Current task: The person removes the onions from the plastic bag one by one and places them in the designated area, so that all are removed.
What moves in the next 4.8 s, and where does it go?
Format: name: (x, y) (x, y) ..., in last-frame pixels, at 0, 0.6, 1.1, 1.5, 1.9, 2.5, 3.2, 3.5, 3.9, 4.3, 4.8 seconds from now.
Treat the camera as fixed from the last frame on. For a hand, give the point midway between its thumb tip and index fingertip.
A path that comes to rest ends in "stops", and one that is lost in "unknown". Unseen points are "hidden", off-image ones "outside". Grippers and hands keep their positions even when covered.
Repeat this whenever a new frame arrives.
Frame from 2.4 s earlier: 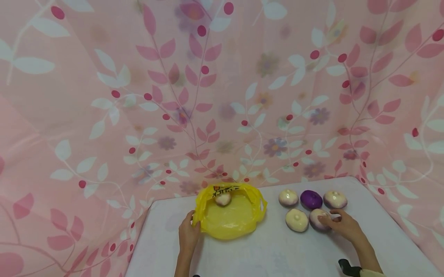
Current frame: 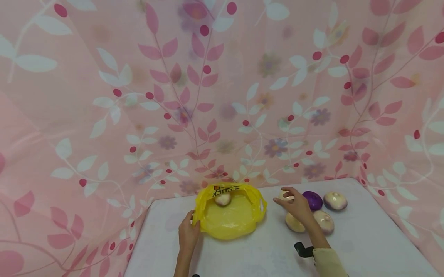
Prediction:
right hand: (278, 195) (259, 193) (244, 193) (234, 195) (228, 197) (224, 197) (220, 197) (218, 195) stops

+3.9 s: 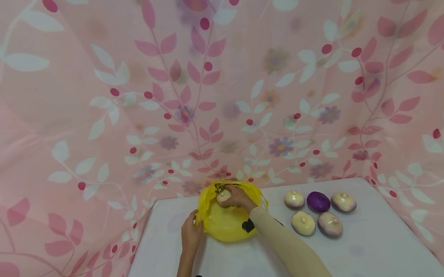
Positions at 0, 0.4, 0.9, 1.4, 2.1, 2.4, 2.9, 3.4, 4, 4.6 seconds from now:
white and purple onion: (224, 197) (224, 197) (222, 199) (223, 199) (228, 203) (231, 201) (234, 199) (242, 198) (259, 197) (280, 198)
right hand: (221, 196) (220, 195) (219, 198) (220, 200) (225, 202) (226, 202) (229, 199) (238, 197) (256, 195) (278, 196)

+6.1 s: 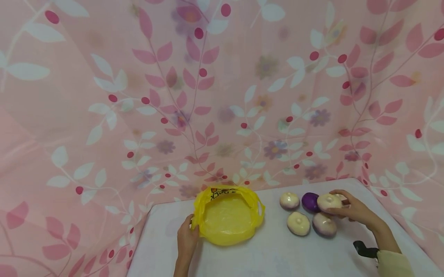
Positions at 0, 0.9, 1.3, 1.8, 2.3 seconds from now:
white and purple onion: (330, 203) (345, 216) (347, 219) (347, 221) (348, 224)
right hand: (331, 202) (348, 213) (349, 217) (348, 218) (354, 218)

